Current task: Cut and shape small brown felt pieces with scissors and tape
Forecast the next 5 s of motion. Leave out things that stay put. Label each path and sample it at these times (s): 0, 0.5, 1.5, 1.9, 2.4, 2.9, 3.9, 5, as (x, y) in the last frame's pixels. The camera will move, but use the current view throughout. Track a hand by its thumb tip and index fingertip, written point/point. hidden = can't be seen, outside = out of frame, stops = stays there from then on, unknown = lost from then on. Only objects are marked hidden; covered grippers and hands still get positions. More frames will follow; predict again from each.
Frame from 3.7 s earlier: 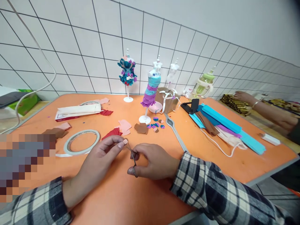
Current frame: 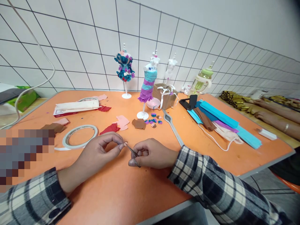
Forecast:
small metal scissors: (134, 153) (134, 152) (134, 151) (136, 142) (142, 141) (141, 143) stops
small brown and pink felt piece: (126, 144) (126, 145) (125, 143) (125, 137) (127, 142) (131, 153) (130, 145) (134, 150)
left hand: (123, 144)/(122, 149) (124, 146)/(123, 149) (123, 144)/(123, 147) (125, 139)/(125, 140) (129, 143)/(130, 145) (132, 152)/(131, 159) (127, 143)/(129, 142) (136, 153)/(137, 144)
right hand: (126, 168)/(135, 164) (126, 167)/(136, 164) (129, 165)/(134, 162) (134, 153)/(139, 146) (141, 144)/(139, 136) (131, 154)/(131, 153) (130, 149)/(133, 142) (135, 150)/(135, 149)

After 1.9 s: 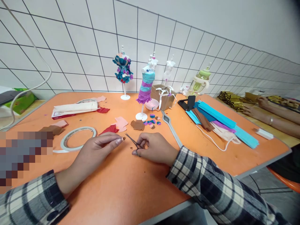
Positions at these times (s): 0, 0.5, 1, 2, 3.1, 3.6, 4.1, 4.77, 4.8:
small metal scissors: (135, 143) (141, 142) (140, 145) (140, 145) (140, 145) (140, 145) (143, 140) stops
small brown and pink felt piece: (124, 139) (126, 143) (130, 154) (129, 146) (133, 151) (131, 148) (127, 141) stops
left hand: (124, 140)/(124, 142) (127, 145)/(129, 147) (131, 153)/(130, 160) (126, 145)/(127, 143) (135, 154)/(136, 145) (133, 149)/(132, 148) (129, 143)/(127, 142) (126, 140)/(126, 140) (126, 140)/(126, 140)
right hand: (132, 154)/(138, 148) (140, 146)/(138, 137) (129, 156)/(130, 154) (129, 151)/(132, 144) (133, 151)/(134, 150) (137, 145)/(135, 142) (149, 144)/(149, 143) (155, 144)/(149, 144) (155, 144)/(150, 144)

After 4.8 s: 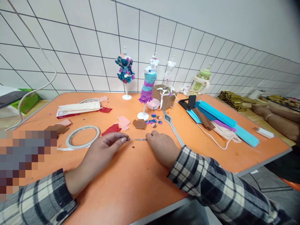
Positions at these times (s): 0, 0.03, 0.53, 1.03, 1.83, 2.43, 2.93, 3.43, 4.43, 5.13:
small metal scissors: (145, 139) (145, 139) (145, 133) (135, 144) (136, 145) (136, 147) (136, 147) (137, 148) (138, 148) (147, 141)
small brown and pink felt piece: (128, 138) (128, 138) (124, 135) (129, 141) (130, 146) (131, 147) (131, 147) (131, 147) (131, 147) (124, 135)
left hand: (130, 138)/(129, 138) (129, 138)/(129, 138) (126, 137)/(125, 136) (128, 142)/(129, 141) (130, 145)/(131, 146) (131, 148)/(131, 149) (131, 148)/(130, 150) (132, 148)/(131, 149) (132, 150)/(130, 152) (124, 135)/(128, 136)
right hand: (157, 143)/(151, 142) (157, 142)/(151, 142) (149, 137)/(148, 135) (134, 160)/(138, 144) (140, 155)/(139, 146) (138, 159)/(140, 148) (137, 161)/(140, 149) (137, 161)/(140, 150) (138, 160)/(141, 151) (144, 151)/(145, 138)

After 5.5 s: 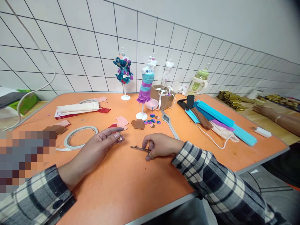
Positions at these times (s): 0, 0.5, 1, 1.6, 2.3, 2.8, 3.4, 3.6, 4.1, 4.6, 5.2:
small brown and pink felt piece: (120, 136) (119, 135) (120, 134) (119, 137) (119, 136) (122, 136) (126, 139) (127, 141) (129, 140) (130, 139) (128, 142)
left hand: (121, 134)/(123, 130) (121, 133)/(121, 128) (121, 132)/(121, 126) (121, 132)/(122, 131) (122, 131)/(122, 130) (122, 132)/(123, 124) (128, 137)/(127, 126) (127, 141)/(129, 129) (130, 143)/(132, 144) (131, 143)/(132, 139) (127, 139)/(125, 142)
right hand: (146, 162)/(145, 150) (144, 140)/(142, 138) (129, 144)/(130, 144) (154, 101)/(152, 103) (163, 101)/(161, 99) (126, 136)/(125, 132) (129, 140)/(128, 140) (130, 142)/(130, 142) (132, 140)/(131, 140) (131, 137)/(129, 138) (130, 140)/(127, 142)

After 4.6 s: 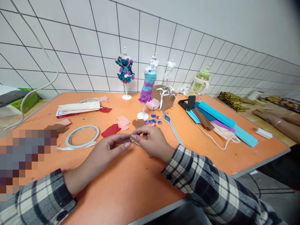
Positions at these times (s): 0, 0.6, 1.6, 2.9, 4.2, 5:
left hand: (133, 143)/(133, 139) (129, 139)/(127, 142) (131, 141)/(128, 142) (130, 144)/(129, 141) (130, 143)/(128, 148) (129, 142)/(129, 146)
right hand: (132, 137)/(130, 138) (132, 140)/(128, 142) (132, 141)/(129, 143) (133, 139)/(133, 140) (129, 142)/(131, 142) (129, 144)/(130, 144)

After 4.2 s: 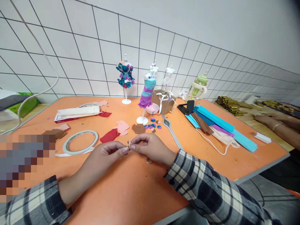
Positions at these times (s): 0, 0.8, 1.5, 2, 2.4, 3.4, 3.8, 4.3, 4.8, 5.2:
small brown and pink felt piece: (129, 144) (130, 147) (127, 154) (128, 157) (128, 155) (127, 156) (126, 156) (129, 143) (123, 146) (126, 150)
left hand: (130, 148)/(128, 154) (129, 148)/(129, 151) (127, 156)/(122, 159) (124, 156)/(125, 155) (120, 154)/(124, 157) (121, 154)/(122, 157) (121, 154)/(123, 157) (123, 146)/(125, 140) (122, 143)/(121, 147) (125, 146)/(124, 150)
right hand: (128, 148)/(131, 147) (129, 150)/(130, 149) (130, 155)/(131, 153) (130, 156)/(129, 156) (132, 151)/(130, 151) (129, 153)/(129, 150) (127, 155)/(128, 155) (128, 143)/(131, 145) (129, 144)/(126, 144) (126, 150)/(128, 150)

